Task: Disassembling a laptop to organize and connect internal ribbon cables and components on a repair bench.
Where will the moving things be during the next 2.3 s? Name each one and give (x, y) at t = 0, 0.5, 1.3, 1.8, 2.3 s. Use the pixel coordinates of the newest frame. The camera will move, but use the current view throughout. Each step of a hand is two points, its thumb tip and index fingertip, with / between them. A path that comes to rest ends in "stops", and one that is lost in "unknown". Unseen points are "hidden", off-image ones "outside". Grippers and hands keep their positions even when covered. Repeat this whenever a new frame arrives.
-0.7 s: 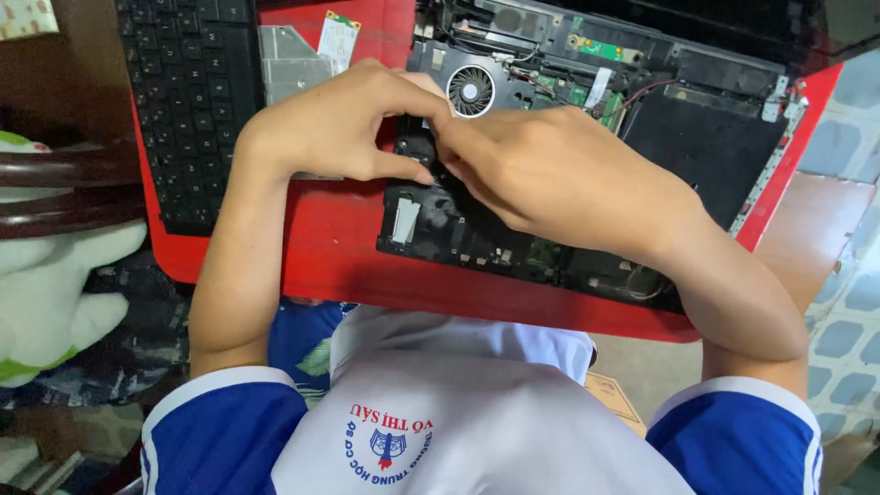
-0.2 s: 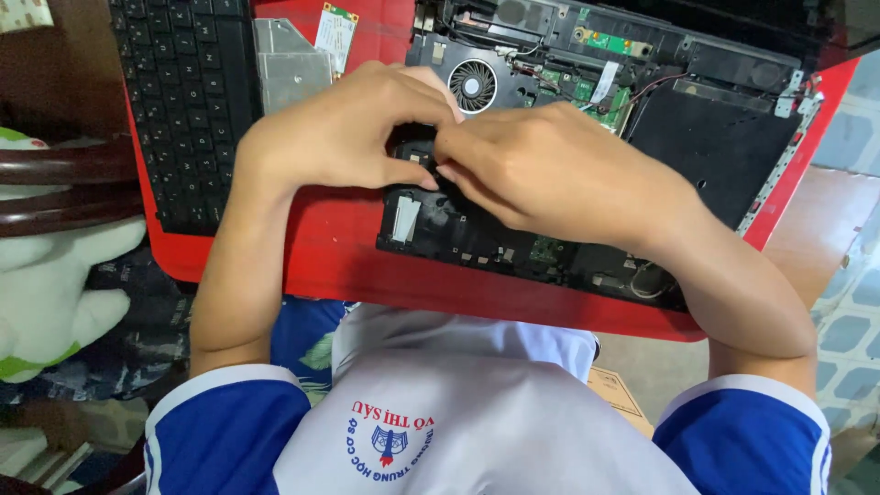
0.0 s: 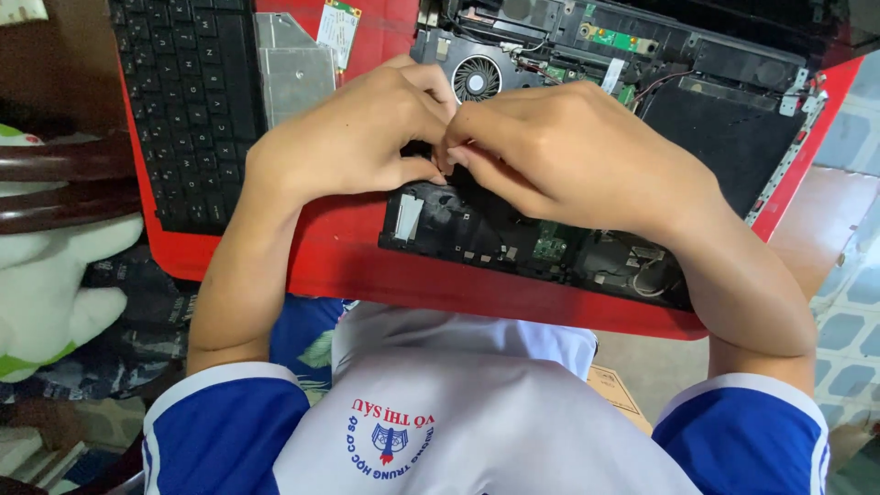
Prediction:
left hand: (449, 183)/(446, 174) (444, 181)/(448, 175) (429, 175)/(450, 141) (428, 176)/(458, 140) (424, 171)/(458, 126)
right hand: (466, 154)/(466, 157) (465, 159)/(465, 160) (448, 168)/(468, 163) (451, 173)/(474, 167) (451, 164)/(469, 165)

